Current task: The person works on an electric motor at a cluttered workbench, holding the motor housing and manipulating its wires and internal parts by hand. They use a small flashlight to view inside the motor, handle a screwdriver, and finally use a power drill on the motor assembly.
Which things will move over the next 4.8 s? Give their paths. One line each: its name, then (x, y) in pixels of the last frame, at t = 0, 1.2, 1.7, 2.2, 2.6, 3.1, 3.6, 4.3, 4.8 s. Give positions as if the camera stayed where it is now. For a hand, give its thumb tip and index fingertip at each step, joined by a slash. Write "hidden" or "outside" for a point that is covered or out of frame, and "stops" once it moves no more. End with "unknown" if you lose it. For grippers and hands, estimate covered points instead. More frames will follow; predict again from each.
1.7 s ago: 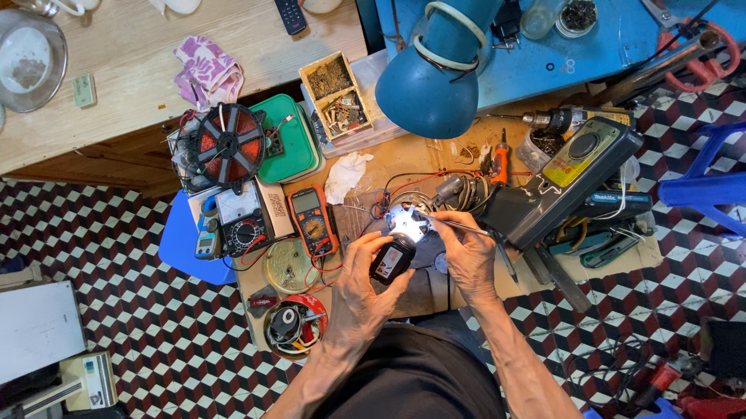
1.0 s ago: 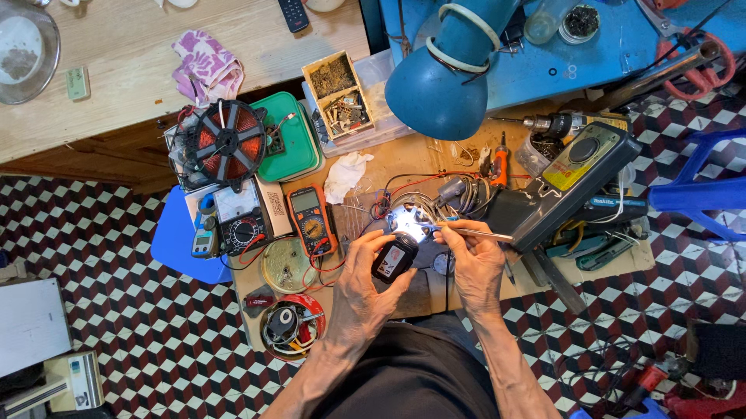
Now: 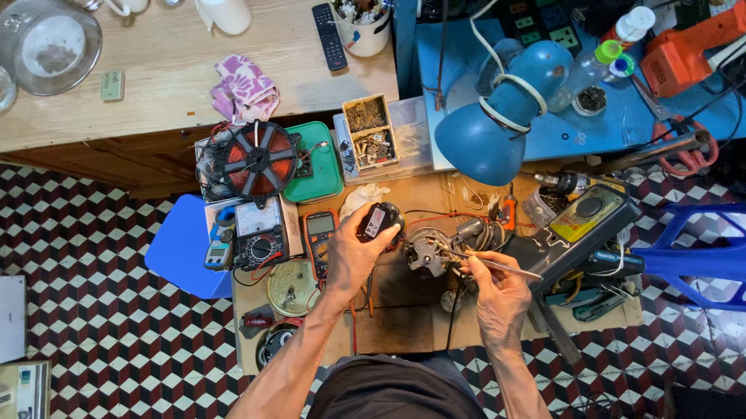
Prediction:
small black flashlight: (379, 222) hidden hidden hidden (404, 145) hidden hidden hidden hidden
metal tweezers: (494, 264) hidden hidden hidden (403, 292) (403, 292) hidden hidden hidden
electric motor with wires: (429, 250) (429, 250) (429, 250) (429, 250) (429, 250) (429, 250) (431, 270) (435, 265) (440, 263)
left hand: (395, 228)/(375, 204) (450, 158)/(451, 139) (436, 158)/(439, 140) (410, 158)/(413, 136) (406, 131)/(412, 139) (471, 151)/(473, 132) (428, 285)/(426, 269) (445, 284)/(443, 275) (447, 283)/(448, 272)
right hand: (473, 260)/(478, 252) (400, 304)/(401, 303) (425, 339)/(430, 326) (440, 338)/(442, 325) (451, 329)/(454, 316) (472, 302)/(474, 286) (457, 279)/(455, 263) (462, 263)/(451, 263) (465, 263)/(457, 262)

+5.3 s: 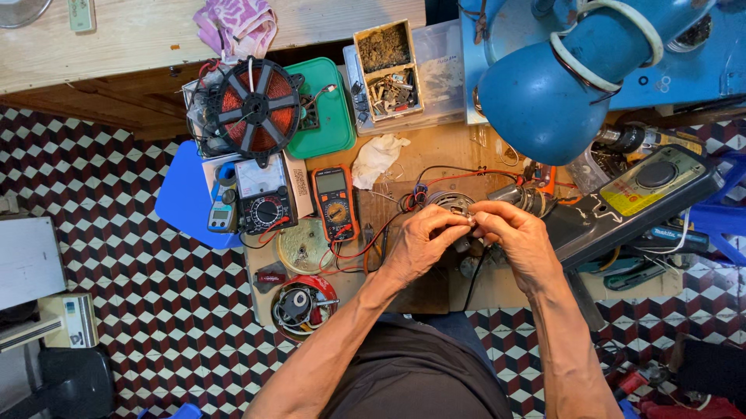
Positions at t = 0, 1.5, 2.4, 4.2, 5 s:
electric motor with wires: (452, 213) (453, 212) (454, 209) (423, 177) (447, 179)
left hand: (463, 231)/(466, 221) (475, 220)/(471, 221) (471, 220)/(467, 218) (419, 170)/(414, 168) (439, 170)/(432, 170)

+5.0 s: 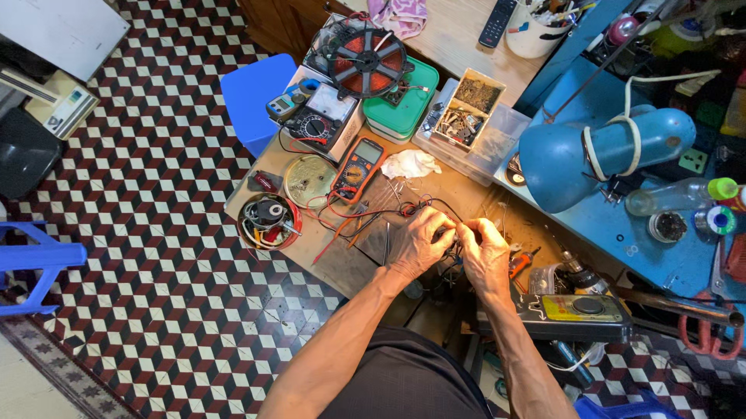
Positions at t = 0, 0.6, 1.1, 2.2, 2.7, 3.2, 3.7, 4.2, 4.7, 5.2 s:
left hand: (452, 230)/(448, 226) (449, 236)/(446, 231) (447, 231)/(447, 221) (454, 241)/(452, 232) (453, 240)/(450, 235) (452, 246)/(444, 215) (454, 246)/(443, 209) stops
right hand: (461, 227)/(461, 227) (473, 226)/(471, 229) (465, 230)/(459, 232) (470, 235)/(468, 236) (476, 234)/(472, 236) (476, 235)/(486, 227) (462, 239)/(459, 237) (463, 240)/(466, 237) stops

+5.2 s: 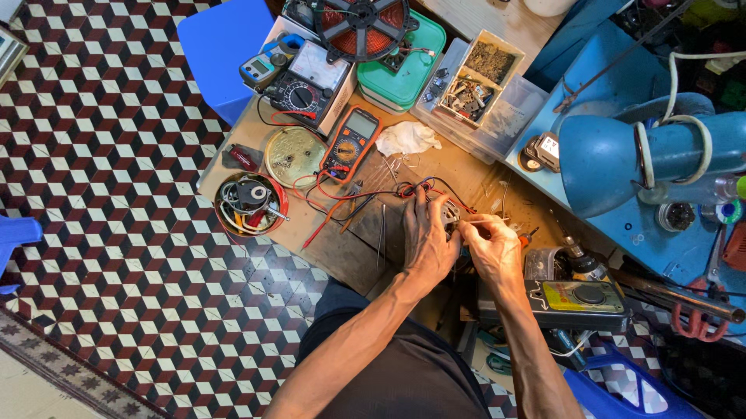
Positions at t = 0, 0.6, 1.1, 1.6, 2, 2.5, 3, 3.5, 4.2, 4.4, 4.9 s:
electric motor with wires: (450, 216) (450, 217) (453, 223) (448, 241) (455, 259) (452, 259) stops
left hand: (460, 229)/(443, 194) (458, 232)/(443, 195) (461, 236)/(445, 191) (433, 260)/(464, 208) (441, 275)/(476, 233) (441, 277)/(475, 236) (442, 277)/(477, 233) (435, 279)/(468, 231) (435, 276)/(468, 230) stops
right hand: (467, 223)/(467, 222) (469, 229)/(468, 226) (477, 224)/(473, 220) (465, 239)/(471, 230) (473, 256)/(479, 255) (465, 262)/(466, 256) (471, 258)/(476, 254) (466, 251)/(471, 248) (468, 251)/(472, 248) (466, 255)/(468, 252) (462, 258)/(462, 252)

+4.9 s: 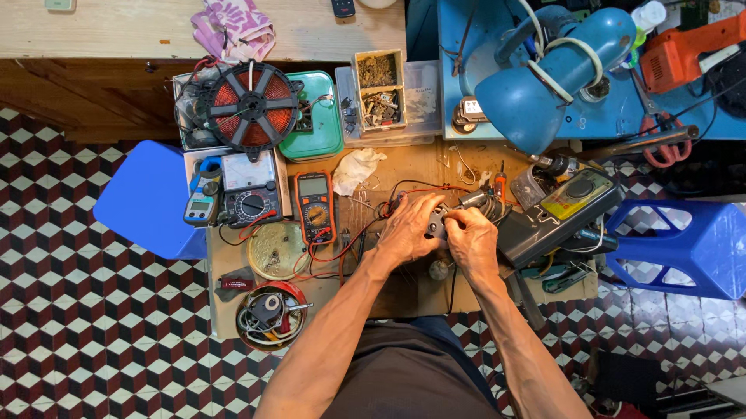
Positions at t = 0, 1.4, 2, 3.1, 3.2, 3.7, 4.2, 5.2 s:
electric motor with wires: (438, 223) (416, 230) (403, 224) (405, 224) (406, 223) (403, 215) (412, 223) (411, 217)
red-handled scissors: (660, 130) (660, 130) (660, 130) (660, 130) (660, 130) (621, 128) (565, 284) (452, 238)
left hand: (440, 243)/(442, 194) (420, 224)/(421, 221) (408, 216)/(410, 209) (406, 220)/(410, 209) (407, 219)/(409, 209) (401, 219)/(398, 214) (413, 217)/(411, 210) (425, 197)/(432, 189)
right hand: (449, 218)/(446, 214) (517, 281)/(518, 278) (502, 279)/(502, 275) (598, 239)/(594, 237) (636, 208)/(637, 203) (595, 139)/(622, 126) (547, 310)/(552, 290) (444, 250)/(463, 232)

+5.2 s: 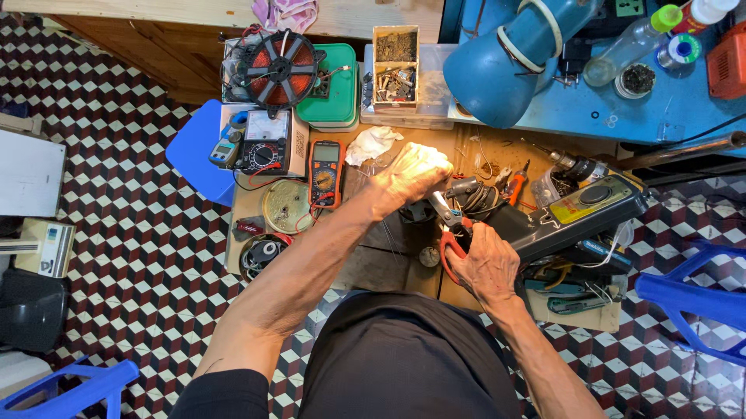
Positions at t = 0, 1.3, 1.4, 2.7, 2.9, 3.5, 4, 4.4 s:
red-handled scissors: (452, 230) (477, 301) (475, 299) (460, 297) stops
left hand: (435, 185)/(442, 177) (387, 243)/(379, 244) (389, 240)/(379, 242) (403, 218)/(399, 199) (412, 218)/(411, 203) (421, 215)/(418, 209) (418, 215)/(416, 208) (370, 219)/(367, 216)
right hand: (447, 243)/(470, 229) (469, 315)/(484, 295) (466, 308)/(480, 294) (468, 240)/(473, 236) (465, 242)/(472, 238) (464, 245)/(468, 242) (465, 252)/(476, 247) (420, 281)/(431, 275)

